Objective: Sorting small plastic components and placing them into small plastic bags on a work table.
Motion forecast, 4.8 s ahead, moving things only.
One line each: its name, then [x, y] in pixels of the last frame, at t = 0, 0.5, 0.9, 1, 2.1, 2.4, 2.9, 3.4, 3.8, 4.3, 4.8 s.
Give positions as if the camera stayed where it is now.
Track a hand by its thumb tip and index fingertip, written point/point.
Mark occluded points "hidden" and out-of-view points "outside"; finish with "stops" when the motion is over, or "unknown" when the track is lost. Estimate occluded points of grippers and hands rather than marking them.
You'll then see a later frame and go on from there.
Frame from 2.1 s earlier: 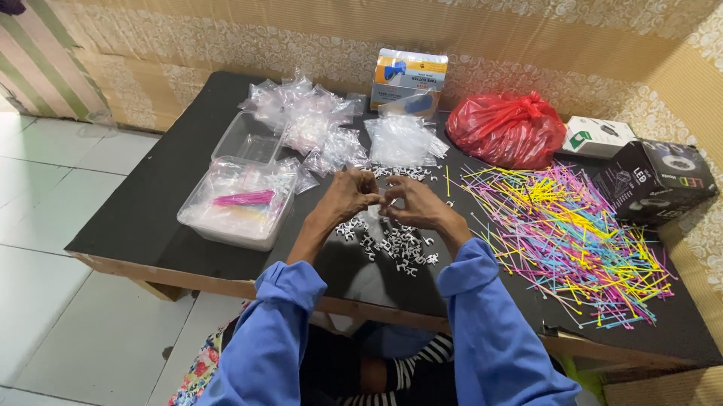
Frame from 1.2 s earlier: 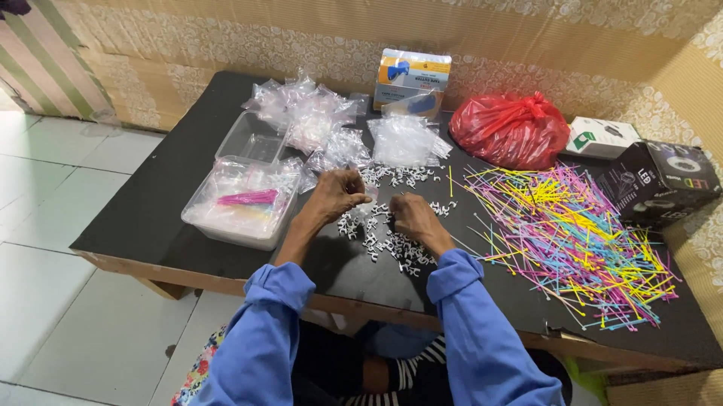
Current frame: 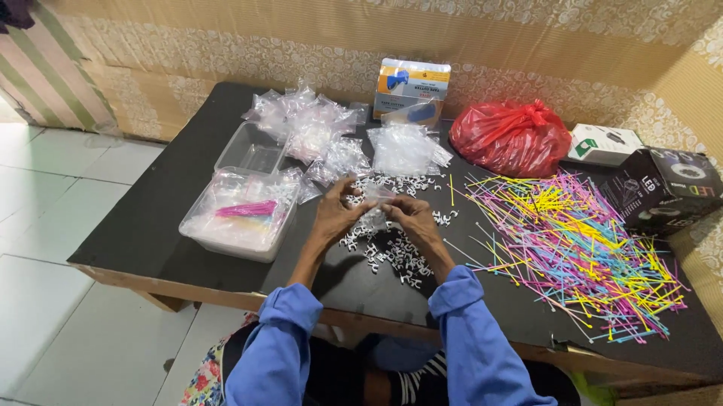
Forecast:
small clear bag of white clips: [375, 202] [375, 199] [374, 206] [374, 206] [368, 189] [367, 190] [351, 188] [226, 174] [227, 179] stops
left hand: [375, 205]/[358, 182] [371, 201]/[368, 199] [372, 202]/[371, 201] [371, 200]/[370, 200] [379, 205]/[370, 196] [371, 198]/[368, 196] [353, 195]/[344, 189] [208, 178]/[207, 180] [208, 187]/[211, 186] [206, 192]/[207, 189] [208, 186]/[204, 187]
right hand: [379, 206]/[377, 204] [378, 207]/[377, 197] [377, 203]/[376, 202] [380, 200]/[376, 201] [378, 211]/[382, 197] [379, 208]/[382, 195] [368, 198]/[370, 190] [243, 170]/[245, 163] [247, 172]/[244, 166] [239, 189]/[233, 184] [238, 186]/[233, 179]

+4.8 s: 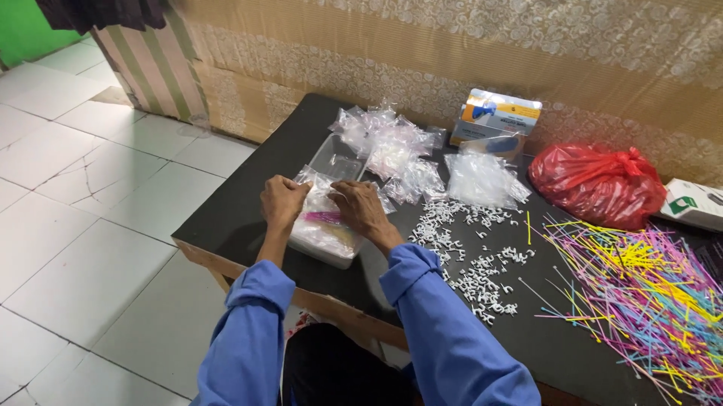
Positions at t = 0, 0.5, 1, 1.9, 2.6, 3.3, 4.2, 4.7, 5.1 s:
small clear zip bag: hidden hidden hidden hidden [510, 200] [511, 207] [505, 221] [509, 228] [504, 232]
left hand: [304, 190]/[299, 190] [348, 178]/[331, 162] [443, 222]/[447, 206] [460, 232]/[464, 217] [466, 229]/[472, 210] [489, 196]/[468, 184] [491, 205]/[479, 189] [512, 237]/[504, 224] [501, 233]/[502, 222]
right hand: [333, 195]/[328, 187] [380, 191]/[380, 185] [482, 206]/[488, 190] [487, 204]/[492, 205] [515, 200]/[509, 191] [512, 204]/[516, 202] [526, 221]/[526, 222] [517, 224]/[514, 223] [511, 222]/[507, 222]

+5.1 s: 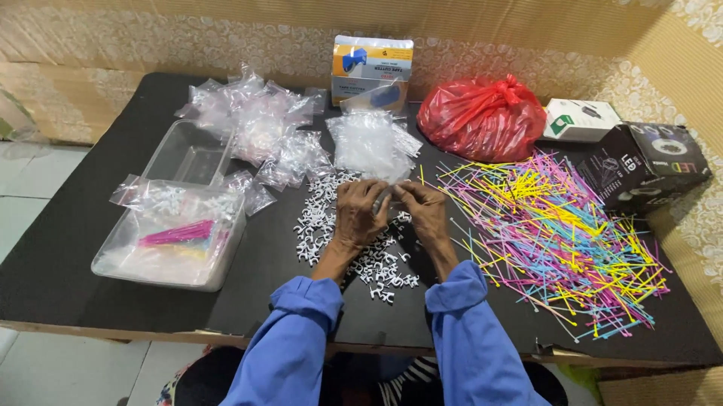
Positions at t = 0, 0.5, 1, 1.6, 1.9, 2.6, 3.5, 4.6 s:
small clear zip bag: [391, 196] [388, 191] [389, 196] [393, 190] [393, 193] [413, 216] [441, 236] [438, 238]
left hand: [391, 197]/[389, 186] [376, 192]/[379, 182] [379, 187]/[381, 185] [375, 186]/[377, 191] [370, 198]/[383, 196] [396, 219]/[398, 221] [433, 237]/[429, 241] [429, 243]/[426, 242]
right hand: [394, 185]/[392, 186] [398, 188]/[410, 181] [399, 187]/[405, 185] [412, 197]/[399, 184] [408, 190]/[400, 183] [446, 221]/[430, 211] [493, 269]/[491, 257] [519, 262]/[513, 257]

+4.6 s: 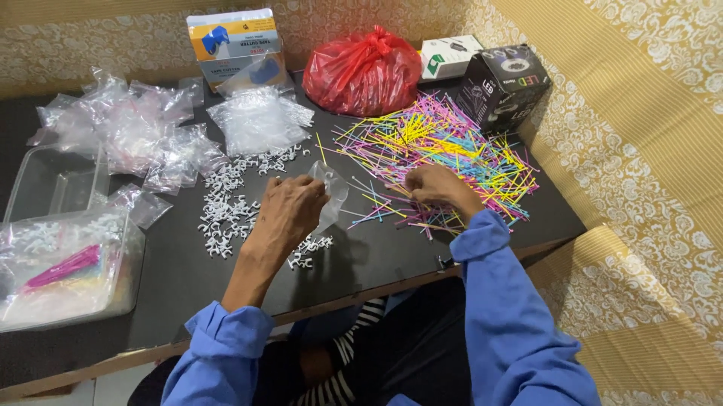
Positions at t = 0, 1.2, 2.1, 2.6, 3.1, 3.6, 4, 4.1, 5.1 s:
few yellow plastic sticks: hidden hidden [424, 151] [350, 172] [338, 207] [334, 197] [339, 200] stops
left hand: [322, 201]/[321, 202] [329, 201]/[326, 201] [328, 202]/[328, 199] [339, 198]/[335, 197] [332, 201]/[327, 205] [326, 200]/[319, 204] [332, 202]/[324, 205] stops
right hand: [413, 196]/[409, 193] [405, 202]/[404, 200] [415, 157]/[417, 149] [343, 185]/[342, 181] [350, 192]/[343, 197] [400, 214]/[398, 205] [404, 202]/[396, 190] [413, 196]/[405, 186] [451, 147]/[449, 145]

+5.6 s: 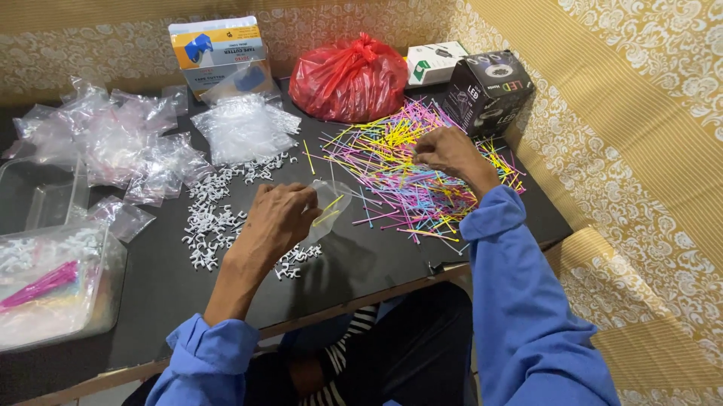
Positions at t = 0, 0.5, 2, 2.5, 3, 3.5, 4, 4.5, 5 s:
small clear zip bag: [328, 208] [328, 208] [326, 213] [322, 213] [325, 211] [326, 212] [318, 211] [315, 211] [309, 206]
few yellow plastic sticks: [328, 211] [328, 211] [325, 216] [321, 217] [324, 215] [326, 215] [318, 215] [314, 215] [308, 210]
pair of yellow plastic sticks: hidden hidden hidden hidden [368, 192] [355, 218] [355, 218] [348, 218] [358, 178]
left hand: [320, 210]/[312, 214] [321, 213]/[313, 216] [319, 214]/[314, 219] [312, 216]/[310, 220] [314, 215]/[311, 218] [318, 216]/[312, 220] [311, 217]/[303, 220] [307, 216]/[301, 219] [301, 214]/[293, 216]
right hand: [416, 159]/[415, 154] [417, 166]/[419, 168] [389, 184]/[388, 180] [383, 170]/[381, 164] [394, 187]/[387, 183] [384, 186]/[377, 184] [384, 183]/[374, 176] [371, 209]/[369, 207] [381, 194]/[371, 186]

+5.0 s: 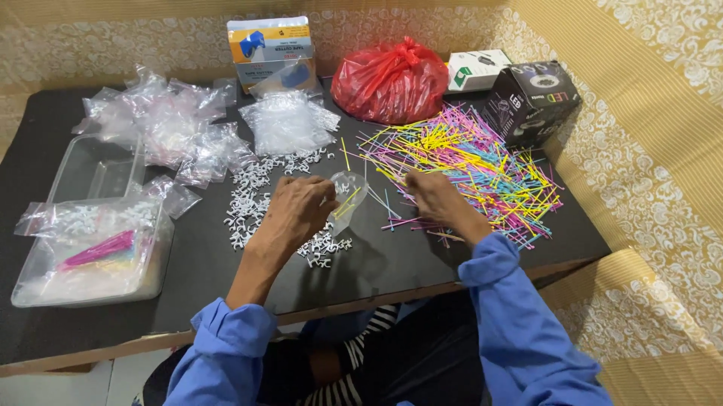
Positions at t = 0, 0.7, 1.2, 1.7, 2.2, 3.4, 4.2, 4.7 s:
small clear zip bag: [347, 200] [368, 206] [368, 207] [364, 203] [363, 205] [353, 207] [348, 205] [347, 205]
few yellow plastic sticks: [346, 204] [367, 211] [366, 212] [361, 210] [360, 212] [352, 212] [346, 211] [345, 211]
pair of yellow plastic sticks: [395, 177] [375, 205] [372, 214] [367, 211] [365, 215] [355, 215] [347, 214] [346, 214]
small bunch of yellow plastic sticks: hidden hidden hidden hidden hidden [397, 196] [393, 196] [414, 180]
left hand: [338, 207]/[331, 208] [363, 204]/[358, 206] [360, 208]/[356, 210] [358, 209]/[352, 211] [357, 211]/[349, 213] [347, 212]/[339, 215] [340, 212]/[333, 214] [338, 211]/[333, 213]
right hand: [415, 195]/[405, 186] [375, 187]/[370, 186] [451, 167]/[442, 164] [450, 157]/[444, 152] [431, 183]/[427, 179] [417, 177]/[414, 169] [409, 194]/[396, 190] [414, 183]/[413, 179]

